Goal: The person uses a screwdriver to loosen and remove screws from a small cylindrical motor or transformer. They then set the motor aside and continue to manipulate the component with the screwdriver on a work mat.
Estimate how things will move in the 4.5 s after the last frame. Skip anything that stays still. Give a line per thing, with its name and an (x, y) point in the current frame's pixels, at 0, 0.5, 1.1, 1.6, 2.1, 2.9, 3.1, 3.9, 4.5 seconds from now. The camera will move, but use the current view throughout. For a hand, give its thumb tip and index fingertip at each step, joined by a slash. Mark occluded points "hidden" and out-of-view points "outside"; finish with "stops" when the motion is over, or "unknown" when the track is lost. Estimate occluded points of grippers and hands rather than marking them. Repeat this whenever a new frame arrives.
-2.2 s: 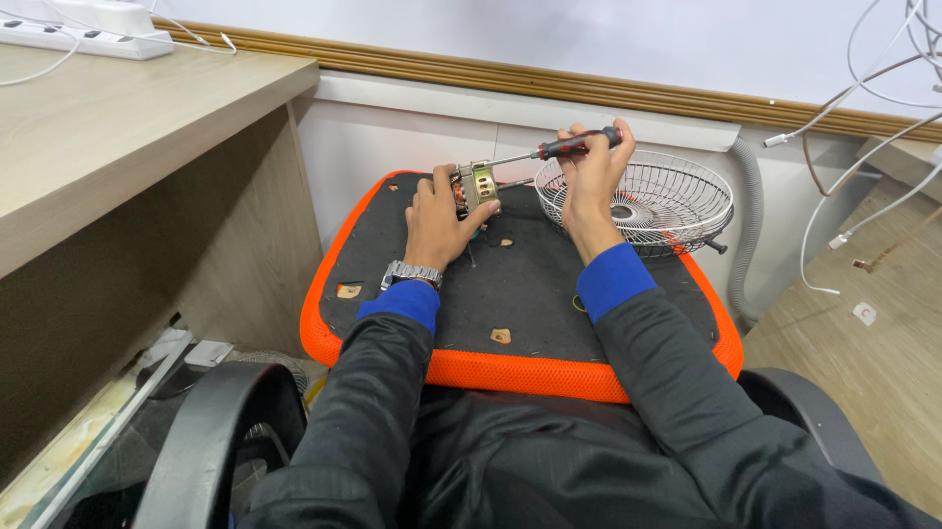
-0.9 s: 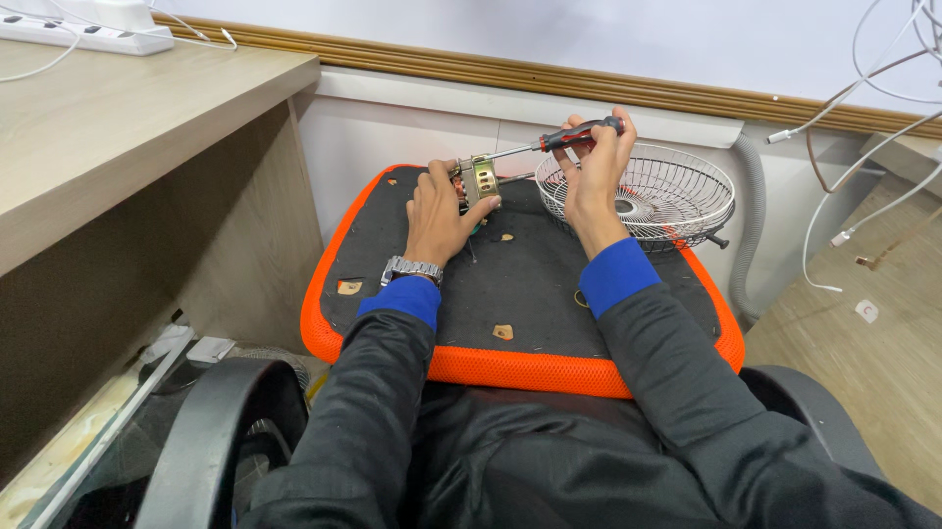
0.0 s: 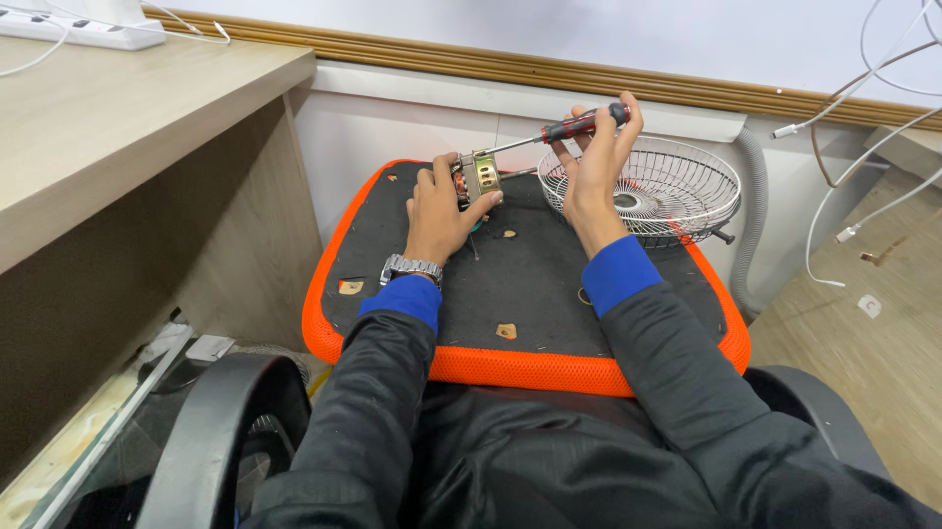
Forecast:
right hand: (601, 115)/(621, 97) (604, 115)/(629, 100) (596, 122)/(617, 106) (592, 123)/(612, 103) (594, 123)/(609, 110) (592, 120)/(607, 107) (588, 117)/(612, 99) (639, 120)/(591, 121) (626, 122)/(587, 103)

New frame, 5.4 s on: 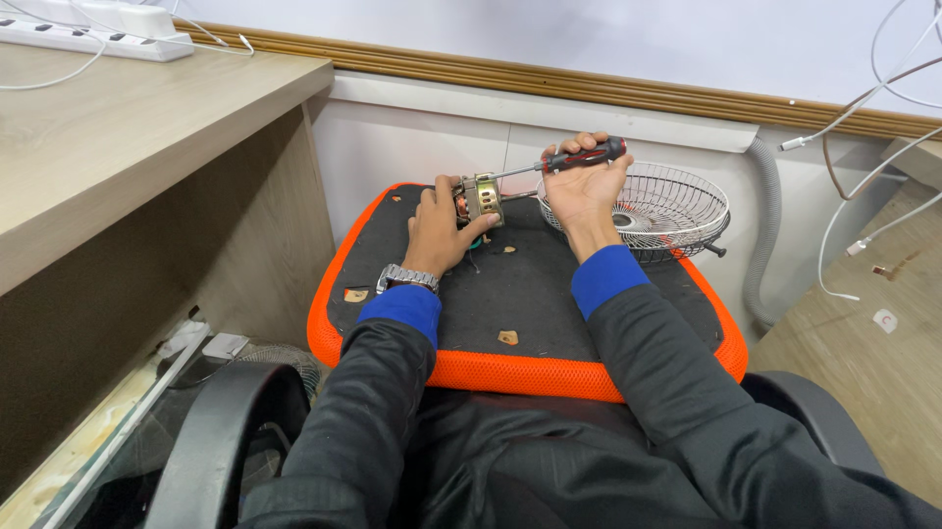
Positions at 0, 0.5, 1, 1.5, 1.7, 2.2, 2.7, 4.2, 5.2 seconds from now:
right hand: (641, 149)/(597, 137) (599, 121)/(616, 111) (584, 132)/(620, 113) (596, 135)/(613, 123) (590, 129)/(615, 114) (593, 140)/(612, 124) (595, 135)/(612, 122) (594, 141)/(613, 124) (585, 133)/(611, 119)

